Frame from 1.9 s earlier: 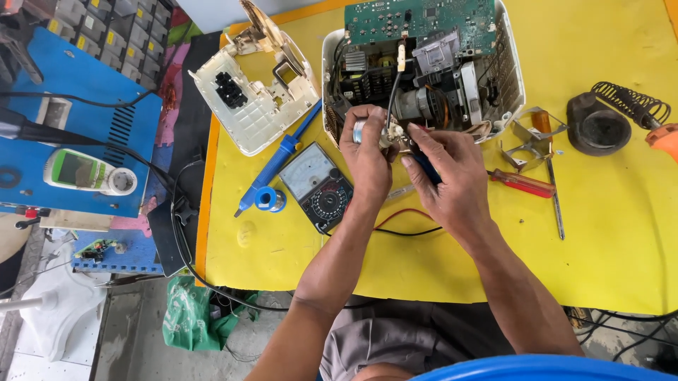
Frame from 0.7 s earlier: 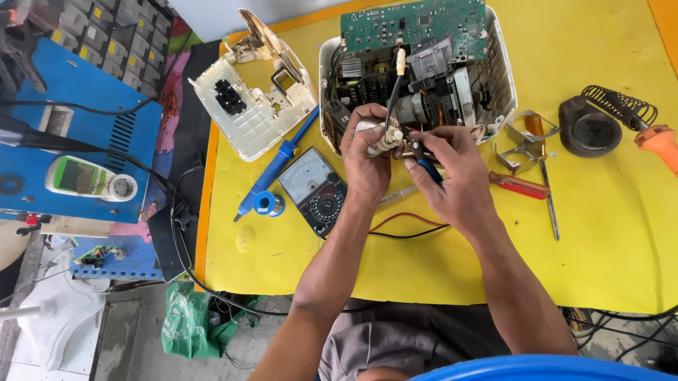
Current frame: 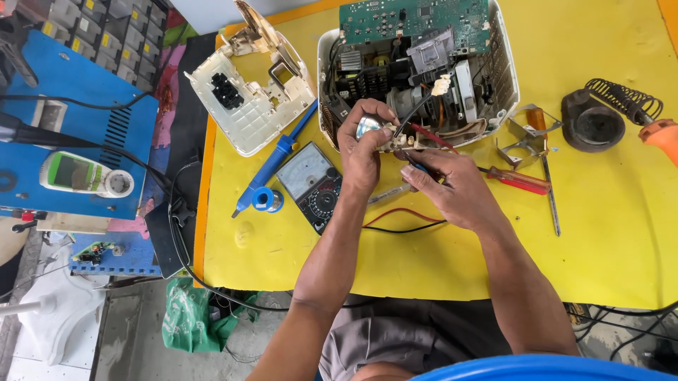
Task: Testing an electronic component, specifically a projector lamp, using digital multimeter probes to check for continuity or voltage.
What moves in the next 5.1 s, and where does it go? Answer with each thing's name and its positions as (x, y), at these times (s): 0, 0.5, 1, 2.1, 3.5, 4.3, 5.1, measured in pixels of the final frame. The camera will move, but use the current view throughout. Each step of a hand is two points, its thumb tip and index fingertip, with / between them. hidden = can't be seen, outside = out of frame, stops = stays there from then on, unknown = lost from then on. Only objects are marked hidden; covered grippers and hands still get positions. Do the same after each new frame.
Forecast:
silver projector lamp with wired connector: (375, 131) (379, 129) (406, 140) (371, 138) (408, 135) (396, 135) (386, 129)
blue-handled cutting pliers: (421, 167) (422, 170) (450, 151) (415, 168) (454, 153) (441, 148) (443, 137)
left hand: (387, 131)/(387, 116) (385, 123)/(386, 112) (410, 130)/(417, 118) (382, 140)/(382, 131) (388, 119)/(416, 104) (391, 118)/(404, 113) (396, 112)/(394, 113)
right hand: (404, 163)/(398, 159) (400, 171)/(395, 161) (429, 148)/(433, 132) (403, 166)/(404, 139) (427, 149)/(434, 126) (433, 161)/(439, 107) (436, 152)/(425, 115)

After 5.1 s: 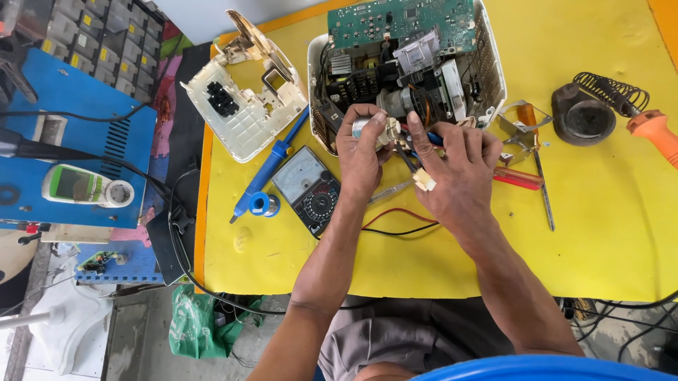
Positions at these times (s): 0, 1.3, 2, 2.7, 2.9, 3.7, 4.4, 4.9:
silver projector lamp with wired connector: (375, 130) (395, 142) (385, 134) (370, 134) (370, 134) (372, 138) (388, 141) (368, 141)
blue-handled cutting pliers: (429, 137) (532, 110) (415, 159) (414, 159) (417, 160) (420, 162) (485, 118) (428, 164)
left hand: (383, 113)/(382, 114) (394, 129)/(396, 127) (377, 119)/(387, 120) (377, 118)/(376, 118) (377, 119)/(375, 120) (381, 124)/(374, 129) (400, 128)/(396, 133) (374, 125)/(371, 128)
right hand: (424, 151)/(409, 115) (511, 110)/(543, 62) (409, 157)/(403, 117) (409, 163)/(396, 122) (412, 163)/(400, 122) (412, 175)/(407, 123) (477, 116)/(496, 72) (405, 179)/(408, 156)

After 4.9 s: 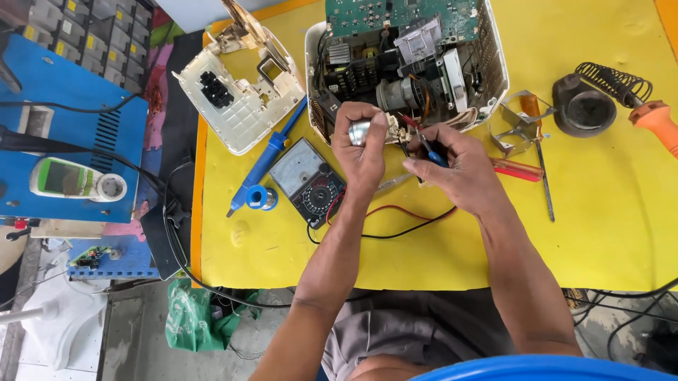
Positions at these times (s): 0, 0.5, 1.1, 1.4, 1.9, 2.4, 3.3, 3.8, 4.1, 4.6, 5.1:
silver projector lamp with wired connector: (371, 130) (373, 131) (360, 120) (352, 120) (347, 121) (346, 123) (349, 120) (316, 121) stops
blue-handled cutting pliers: (431, 153) (434, 151) (455, 160) (454, 145) (457, 152) (460, 156) (465, 144) (381, 192) (363, 189) (379, 193) (379, 193)
red multimeter probe: (409, 122) (409, 122) (409, 122) (409, 122) (409, 122) (409, 122) (409, 122) (409, 122) (409, 122) (379, 154) (379, 174)
left hand: (377, 113)/(374, 116) (376, 114)/(375, 112) (363, 106)/(358, 102) (354, 103)/(349, 102) (352, 102)/(347, 106) (348, 105)/(347, 107) (352, 100)/(351, 106) (315, 107)/(317, 110) stops
right hand: (408, 168)/(411, 146) (414, 149)/(418, 138) (432, 134)/(431, 131) (427, 145)/(430, 130) (424, 155)/(429, 129) (434, 133)/(434, 125) (436, 127)/(443, 117) (374, 201)/(377, 180) (356, 191)/(362, 168) (421, 159)/(431, 145) (439, 173)/(442, 168)

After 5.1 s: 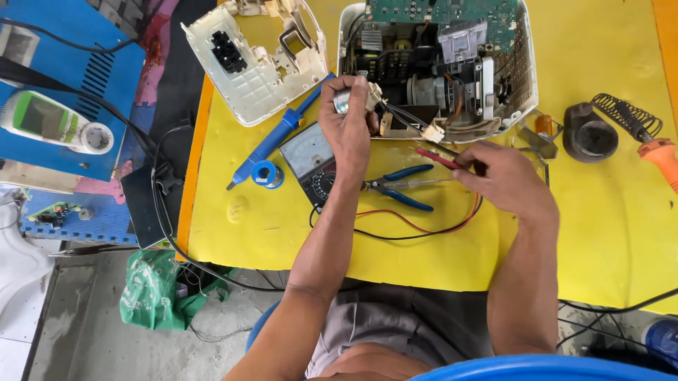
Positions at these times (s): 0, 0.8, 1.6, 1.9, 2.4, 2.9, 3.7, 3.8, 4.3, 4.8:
silver projector lamp with wired connector: (355, 99) (404, 114) (408, 114) (382, 103) (357, 98) (358, 98) (396, 120) (400, 124) (418, 134) (423, 140)
red multimeter probe: (441, 160) (458, 124) (469, 108) (546, 92) (557, 129) (480, 162) (507, 148) (510, 151) (492, 157) (480, 161)
black multimeter probe: (450, 155) (446, 139) (452, 138) (438, 126) (419, 104) (422, 107) (441, 134) (441, 141) (443, 151) hidden
left hand: (361, 83)/(360, 90) (419, 102)/(417, 104) (426, 123)/(421, 106) (402, 100)/(393, 92) (373, 86)/(364, 86) (370, 85)/(365, 83) (418, 111)/(400, 101) (421, 114)/(408, 106) (433, 129)/(428, 120) (438, 134)/(428, 123)
right hand: (456, 174)/(459, 169) (457, 149)/(456, 146) (465, 136)/(464, 139) (520, 124)/(551, 94) (525, 185)/(529, 173) (475, 188)/(471, 174) (487, 150)/(482, 139) (498, 151)/(484, 148) (475, 159)/(472, 162) (468, 169)/(464, 167)

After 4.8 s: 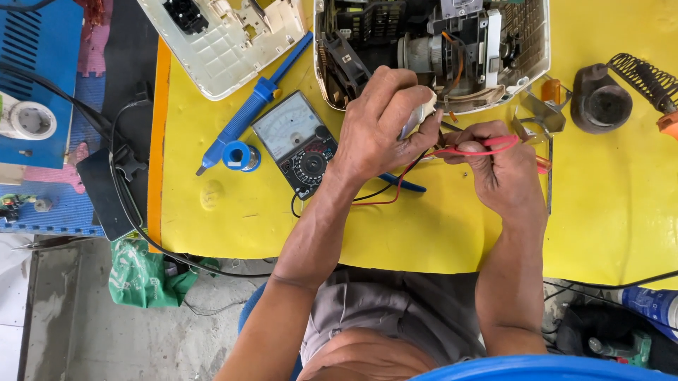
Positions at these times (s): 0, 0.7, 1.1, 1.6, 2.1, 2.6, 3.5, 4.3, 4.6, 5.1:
silver projector lamp with wired connector: (418, 114) (417, 113) (423, 117) (428, 120) (426, 118) (417, 111) (403, 100) stops
red multimeter probe: (487, 144) (474, 148) (473, 143) (456, 130) (452, 132) (458, 129) (455, 141) (445, 146) stops
left hand: (436, 106)/(424, 94) (434, 104)/(423, 93) (436, 113)/(432, 97) (433, 113)/(429, 105) (426, 122)/(425, 104) (427, 114)/(422, 97) (413, 104)/(405, 89) stops
right hand: (468, 146)/(463, 142) (458, 150)/(451, 143) (451, 150)/(449, 145) (437, 137)/(440, 135) (429, 137)/(434, 137) (432, 137)/(434, 131) (426, 150)/(432, 144) (416, 157)/(422, 142) (415, 155)/(421, 144) (416, 149)/(422, 143)

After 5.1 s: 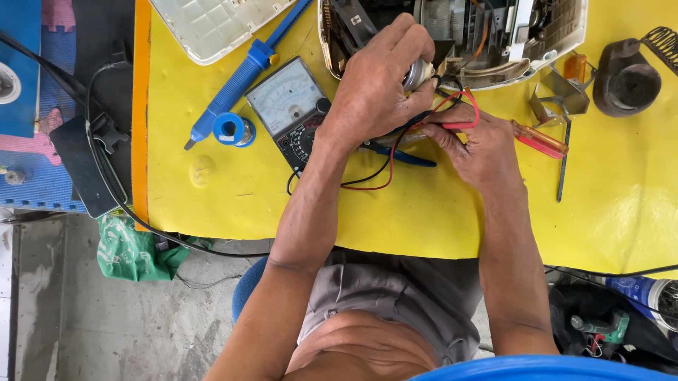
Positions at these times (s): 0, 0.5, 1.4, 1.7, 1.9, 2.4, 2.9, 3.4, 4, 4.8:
silver projector lamp with wired connector: (417, 74) (418, 72) (416, 72) (416, 73) (416, 72) (416, 72) (384, 55) (358, 35) (383, 47) (386, 56)
red multimeter probe: (456, 126) (452, 123) (445, 122) (455, 124) (455, 121) (441, 128) (551, 151) (444, 194) (495, 123) (469, 123)
black multimeter probe: (420, 117) (417, 118) (414, 117) (415, 117) (416, 117) (416, 117) (450, 72) (446, 54) (444, 93) (438, 112)
left hand: (424, 82)/(421, 62) (429, 76)/(425, 62) (431, 75)/(424, 60) (428, 77)/(420, 61) (427, 76)/(421, 60) (427, 80)/(420, 61) (417, 57)/(404, 43) (387, 36)/(370, 16) (393, 55)/(393, 30) (398, 71)/(400, 42)
right hand: (424, 129)/(431, 123) (424, 127)/(430, 121) (420, 125)/(426, 120) (428, 128)/(435, 127) (427, 127)/(430, 123) (419, 131)/(428, 128) (522, 165)/(509, 154) (436, 223)/(441, 227) (433, 104)/(444, 86) (425, 115)/(447, 101)

